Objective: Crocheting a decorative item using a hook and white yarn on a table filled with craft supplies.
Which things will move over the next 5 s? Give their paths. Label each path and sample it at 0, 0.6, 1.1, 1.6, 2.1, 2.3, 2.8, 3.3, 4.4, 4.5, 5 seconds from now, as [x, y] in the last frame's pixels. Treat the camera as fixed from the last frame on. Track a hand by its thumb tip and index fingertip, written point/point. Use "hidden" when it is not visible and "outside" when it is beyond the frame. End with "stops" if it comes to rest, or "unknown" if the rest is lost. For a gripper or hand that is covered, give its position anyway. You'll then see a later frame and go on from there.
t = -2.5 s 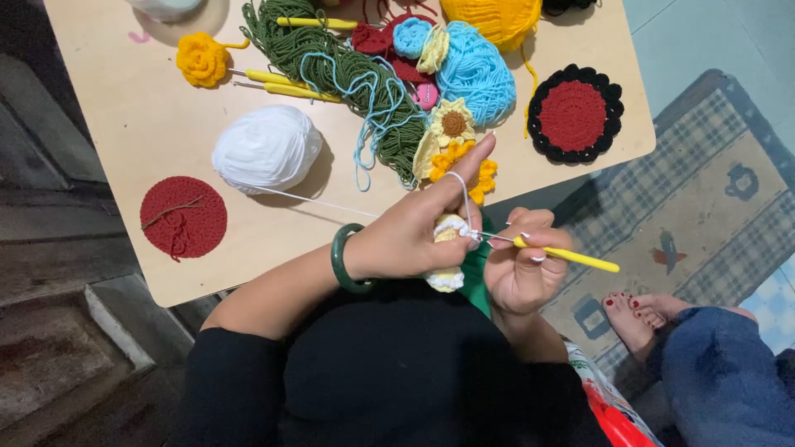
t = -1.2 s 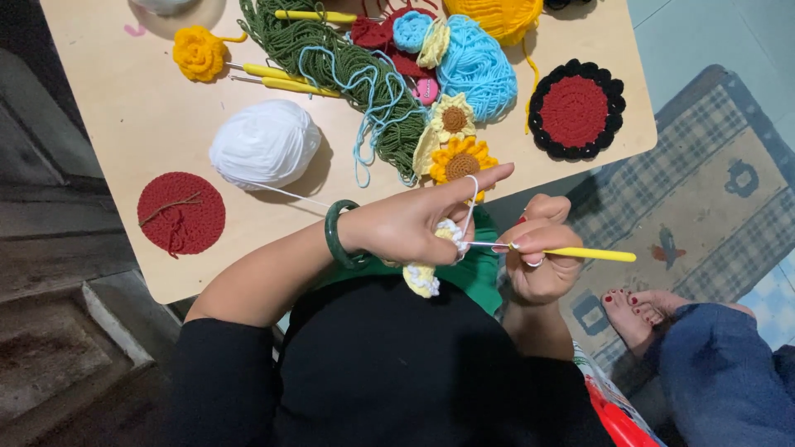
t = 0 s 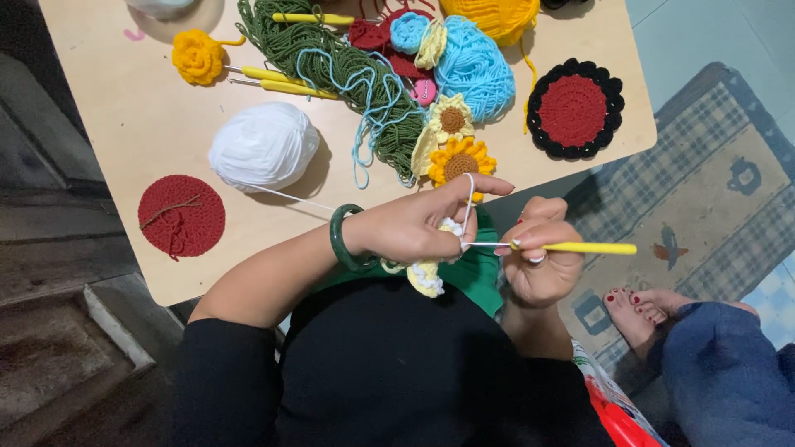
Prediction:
yellow-handled crochet hook: [554, 247] [533, 212] [536, 257] [506, 260] [542, 242] [547, 241] [548, 230] [497, 255] [536, 235] [526, 243] [534, 246]
pale yellow and white crochet piece: [432, 258] [452, 246] [478, 250] [475, 258] [460, 253] [454, 251] [440, 254] [460, 253] [433, 252] stops
left hand: [450, 243]/[509, 189] [470, 230]/[509, 169] [487, 241]/[502, 167] [493, 237]/[503, 167] [482, 235]/[491, 151] [476, 236]/[489, 153] [468, 238]/[497, 173] [485, 238]/[505, 171] [467, 239]/[505, 170] [472, 234]/[503, 161] [470, 235]/[505, 159]
right hand: [537, 253]/[513, 249] [532, 211]/[516, 205] [511, 248]/[507, 243] [483, 264]/[493, 260] [530, 251]/[526, 244] [535, 247]/[530, 242] [549, 236]/[538, 233] [475, 256]/[487, 256] [535, 242]/[524, 235] [514, 245]/[507, 236] [525, 249]/[522, 239]

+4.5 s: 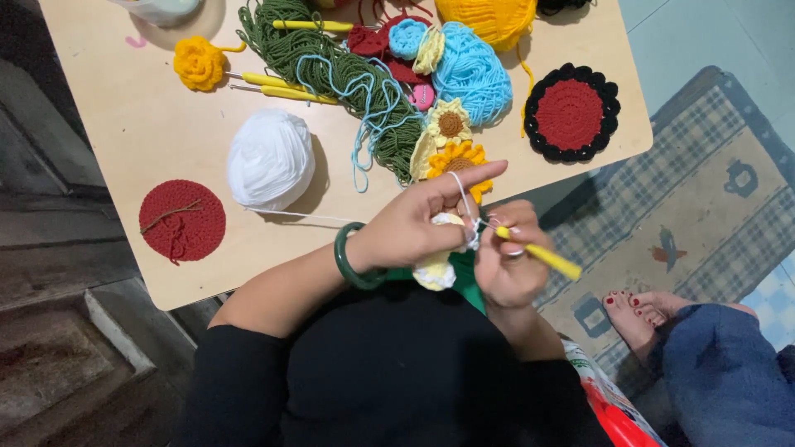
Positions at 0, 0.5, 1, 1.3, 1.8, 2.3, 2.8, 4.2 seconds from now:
yellow-handled crochet hook: [524, 246] [532, 249] [542, 243] [538, 242] [544, 228] [552, 226] [553, 261] [523, 280]
pale yellow and white crochet piece: [441, 253] [437, 255] [424, 252] [455, 256] [475, 253] [461, 245] [460, 239] [470, 236]
left hand: [471, 237]/[500, 165] [468, 237]/[503, 162] [459, 233]/[498, 167] [485, 237]/[509, 169] [476, 235]/[498, 169] [467, 233]/[490, 164] [462, 229]/[491, 173] [472, 223]/[483, 160]
right hand: [512, 248]/[505, 239] [523, 252]/[520, 241] [537, 247]/[532, 242] [529, 248]/[523, 241] [539, 233]/[525, 229] [552, 232]/[535, 229] [534, 261]/[519, 253] [497, 276]/[505, 263]

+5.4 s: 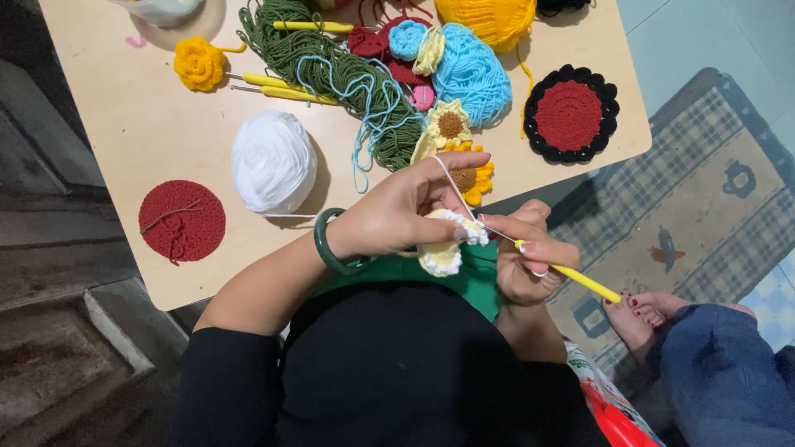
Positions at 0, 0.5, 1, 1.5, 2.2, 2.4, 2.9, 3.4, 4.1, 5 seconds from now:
yellow-handled crochet hook: [549, 263] [544, 226] [536, 231] [538, 237] [541, 232] [543, 232] [549, 249] [549, 252] [549, 235] [548, 208]
pale yellow and white crochet piece: [445, 242] [447, 232] [450, 234] [451, 236] [445, 248] [444, 248] [435, 248] [433, 248] [429, 248] [472, 228]
left hand: [466, 241]/[488, 160] [482, 228]/[495, 153] [476, 220]/[495, 142] [479, 220]/[496, 149] [471, 239]/[496, 156] [471, 240]/[498, 158] [466, 243]/[498, 173] [458, 240]/[501, 175] [455, 235]/[500, 190] [433, 228]/[420, 210]
right hand: [535, 275]/[520, 256] [549, 232]/[532, 225] [539, 230]/[527, 226] [540, 240]/[528, 236] [548, 237]/[533, 232] [547, 238]/[532, 234] [534, 255]/[521, 246] [530, 258]/[513, 250] [538, 238]/[519, 237] [546, 210]/[525, 207]

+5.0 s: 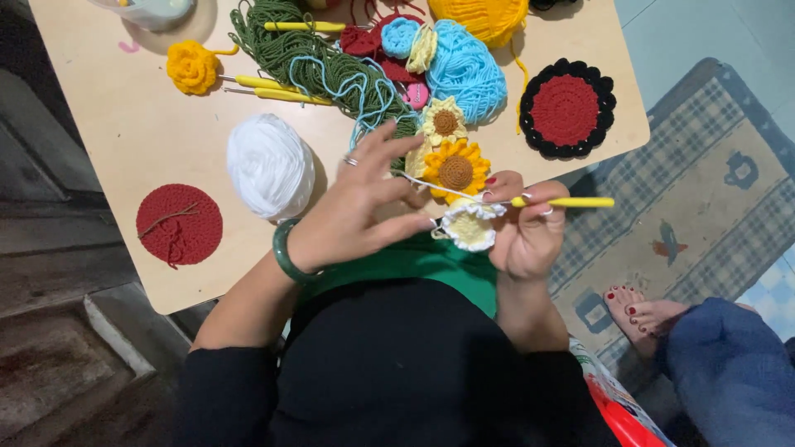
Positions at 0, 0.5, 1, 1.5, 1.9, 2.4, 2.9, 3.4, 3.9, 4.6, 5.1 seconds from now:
yellow-handled crochet hook: [547, 202] [526, 190] [519, 190] [526, 208] [484, 261] [512, 239] [517, 237] [524, 229] [478, 255] [525, 239] [518, 229]
pale yellow and white crochet piece: [471, 225] [447, 233] [464, 243] [459, 231] [455, 243] [438, 240] [428, 241] [422, 247] [448, 242] [427, 246] [433, 246]
left hand: [430, 225]/[417, 208] [418, 214]/[423, 193] [426, 221]/[438, 210] [448, 228]/[458, 172] [472, 226]/[480, 180] [463, 218]/[463, 153] [451, 218]/[455, 151] [446, 220]/[453, 152] [462, 229]/[470, 178] [450, 225]/[472, 166] [454, 230]/[475, 170]
right hand: [545, 205]/[523, 202] [523, 195]/[505, 196] [521, 198]/[504, 200] [525, 211]/[505, 208] [455, 261]/[461, 257] [493, 245]/[491, 239] [506, 240]/[503, 238] [520, 235]/[513, 234] [448, 260]/[462, 253] [516, 242]/[512, 240] [509, 231]/[501, 230]

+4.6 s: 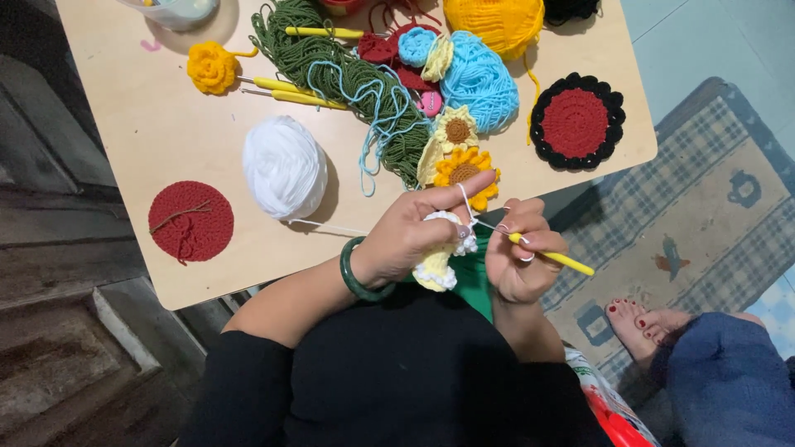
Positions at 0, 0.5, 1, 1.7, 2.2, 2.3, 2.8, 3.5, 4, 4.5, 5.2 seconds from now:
yellow-handled crochet hook: [537, 247] [530, 237] [529, 242] [531, 250] [539, 251] [540, 248] [527, 250] [536, 229] [548, 239] [547, 251] [525, 276]
pale yellow and white crochet piece: [440, 251] [446, 251] [443, 252] [445, 263] [426, 261] [424, 261] [470, 258] [475, 251] [457, 241] [450, 238] [458, 236]
left hand: [463, 231]/[487, 174] [467, 235]/[490, 178] [476, 229]/[490, 169] [478, 243]/[501, 178] [456, 242]/[496, 184] [454, 242]/[495, 184] [479, 240]/[495, 173] [473, 232]/[483, 159] [456, 227]/[471, 161] [450, 222]/[467, 163] [455, 223]/[465, 165]
right hand: [527, 250]/[523, 248] [521, 239]/[513, 237] [517, 246]/[514, 242] [520, 259]/[516, 252] [529, 256]/[524, 253] [531, 254]/[525, 250] [506, 254]/[502, 249] [524, 231]/[517, 225] [529, 243]/[517, 237] [522, 250]/[510, 243] [493, 269]/[492, 252]

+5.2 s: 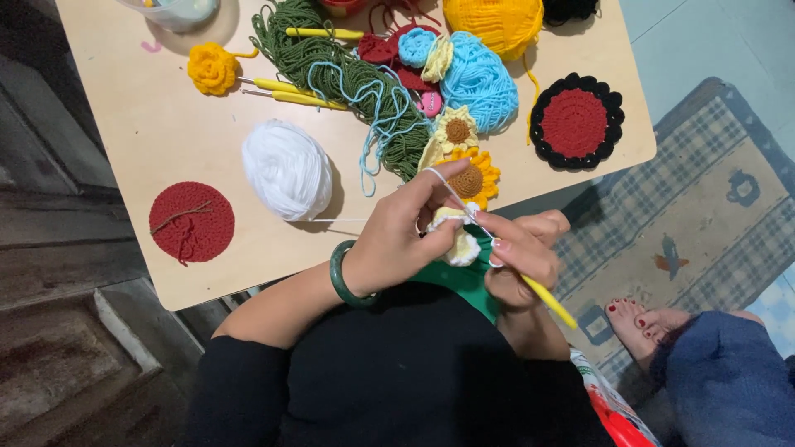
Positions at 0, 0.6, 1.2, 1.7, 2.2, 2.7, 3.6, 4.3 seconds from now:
yellow-handled crochet hook: [524, 276] [511, 267] [542, 261] [537, 224] [534, 237] [535, 238] [536, 247] [533, 238]
pale yellow and white crochet piece: [457, 236] [469, 241] [439, 240] [445, 219] [449, 240] [452, 245] [439, 259] [458, 236]
left hand: [454, 223]/[464, 165] [476, 234]/[457, 148] [456, 230]/[462, 138] [457, 209]/[472, 138] [478, 232]/[481, 148] [481, 229]/[482, 142] [474, 250]/[497, 151] [486, 226]/[481, 149]
right hand: [493, 269]/[492, 251] [486, 251]/[489, 248] [520, 271]/[510, 251] [541, 227]/[522, 222] [531, 233]/[517, 231] [531, 233]/[520, 231] [532, 249]/[518, 248] [525, 235]/[522, 233]

